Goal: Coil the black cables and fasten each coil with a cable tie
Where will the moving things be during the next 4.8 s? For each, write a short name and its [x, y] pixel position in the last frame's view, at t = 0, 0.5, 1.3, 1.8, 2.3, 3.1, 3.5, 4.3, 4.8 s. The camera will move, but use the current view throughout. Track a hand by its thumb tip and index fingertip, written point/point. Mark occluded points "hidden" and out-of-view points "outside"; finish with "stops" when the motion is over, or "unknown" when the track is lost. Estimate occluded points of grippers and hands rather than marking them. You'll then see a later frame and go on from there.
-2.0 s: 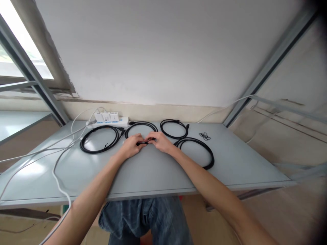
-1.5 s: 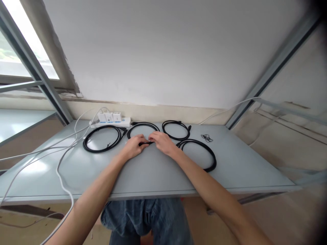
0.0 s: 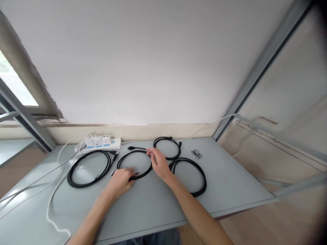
coiled black cable: [135, 163] [119, 163] [135, 169] [140, 158] [139, 159] [138, 158] [137, 156] [134, 158] [133, 158]
black twist tie: hidden hidden hidden hidden [198, 154] [204, 151] [165, 150] [141, 163] [141, 164]
left hand: [137, 176]/[131, 184] [104, 160]/[87, 177] [115, 177]/[119, 162] [144, 174]/[138, 176] [144, 174]/[139, 176] [145, 173]/[141, 174] [143, 171]/[140, 174] [139, 173]/[137, 174] [136, 171]/[137, 172]
right hand: [151, 155]/[146, 152] [146, 168]/[140, 162] [131, 183]/[139, 178] [170, 148]/[168, 147] [197, 155]/[197, 154] [205, 146]/[207, 151] [167, 149]/[169, 150] [140, 162]/[139, 165] [140, 161]/[142, 165]

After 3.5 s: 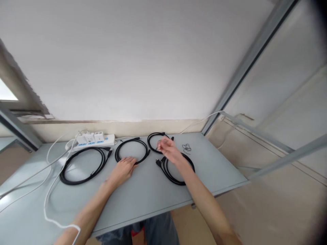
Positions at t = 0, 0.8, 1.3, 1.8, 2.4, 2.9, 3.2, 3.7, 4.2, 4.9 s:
black twist tie: [159, 145] [136, 158] [136, 159] [134, 158] [132, 161] [133, 163] [132, 163] [130, 164] [129, 162] [127, 162]
left hand: [138, 165]/[135, 168] [134, 167]/[132, 168] [131, 165]/[133, 166] [128, 161]/[131, 160] [134, 166]/[131, 164] [135, 164]/[129, 166] [135, 164]/[130, 166] [133, 164]/[128, 167] [130, 163]/[127, 165] [127, 162]/[126, 165]
right hand: [161, 144]/[163, 145] [135, 157]/[134, 159] [136, 156]/[137, 159] [136, 167]/[130, 160] [134, 161]/[132, 164] [133, 161]/[134, 165] [132, 161]/[134, 168] [132, 167]/[129, 163] [130, 165]/[128, 161] [127, 164]/[127, 163]

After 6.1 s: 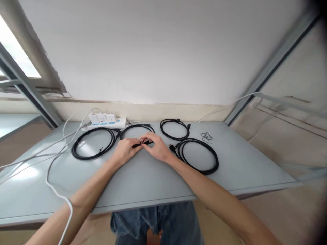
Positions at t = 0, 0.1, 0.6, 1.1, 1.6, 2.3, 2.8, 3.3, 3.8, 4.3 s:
left hand: [143, 145]/[140, 149] [145, 146]/[140, 150] [145, 147]/[139, 151] [143, 144]/[144, 149] [146, 147]/[145, 147] [144, 147]/[139, 152] [142, 149]/[142, 152] [145, 146]/[144, 146] stops
right hand: [144, 144]/[139, 142] [144, 144]/[139, 144] [140, 147]/[142, 146] [144, 140]/[145, 143] [143, 140]/[146, 144] [149, 147]/[133, 148] [143, 151]/[135, 155] [148, 143]/[138, 145] [146, 144]/[139, 141] [141, 147]/[142, 142]

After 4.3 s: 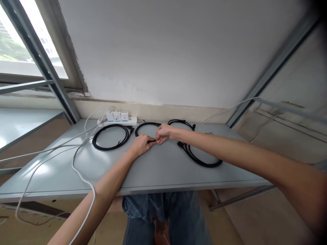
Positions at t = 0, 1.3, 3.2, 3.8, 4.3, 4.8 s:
right hand: [154, 141]/[155, 137] [156, 140]/[157, 136] [158, 139]/[152, 139] [157, 140]/[157, 135] [162, 140]/[156, 140] [159, 139]/[153, 139]

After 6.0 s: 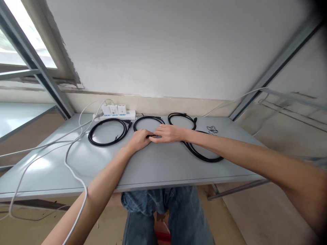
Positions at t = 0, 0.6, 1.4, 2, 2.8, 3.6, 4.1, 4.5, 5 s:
left hand: [154, 137]/[153, 141] [157, 138]/[157, 137] [155, 138]/[155, 139] [154, 138]/[153, 140] [155, 138]/[153, 140] [156, 138]/[149, 139] [154, 134]/[150, 137] [154, 131]/[151, 138] [152, 129]/[155, 129]
right hand: [157, 137]/[152, 142] [159, 134]/[154, 126] [159, 138]/[154, 136] [160, 137]/[160, 140] [157, 136]/[157, 138] [158, 135]/[160, 133] [157, 135]/[156, 137] [160, 134]/[156, 135] [178, 129]/[177, 129]

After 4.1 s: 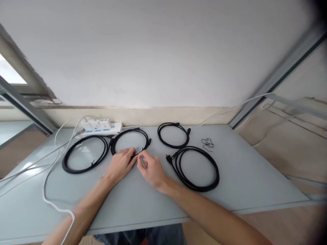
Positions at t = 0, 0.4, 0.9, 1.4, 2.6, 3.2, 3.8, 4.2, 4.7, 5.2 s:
coiled black cable: [173, 135] [173, 135] [173, 135] [167, 129] [139, 142] [139, 148] [141, 149] [140, 149] [133, 149] [135, 147]
black twist tie: hidden hidden hidden hidden hidden hidden [209, 146] [212, 147] [221, 143] [134, 150]
left hand: [137, 155]/[134, 157] [136, 153]/[134, 160] [132, 151]/[137, 149] [123, 151]/[127, 144] [119, 129]/[123, 137] [141, 159]/[130, 166] [139, 164]/[129, 169] [141, 168]/[130, 168] [124, 152]/[120, 157] [126, 148]/[127, 145]
right hand: [138, 159]/[137, 161] [141, 158]/[138, 158] [166, 146]/[165, 145] [169, 139]/[165, 135] [141, 162]/[147, 160] [144, 163]/[147, 160] [211, 148]/[211, 148] [213, 148]/[213, 151] [224, 146]/[221, 148] [138, 149]/[139, 153]

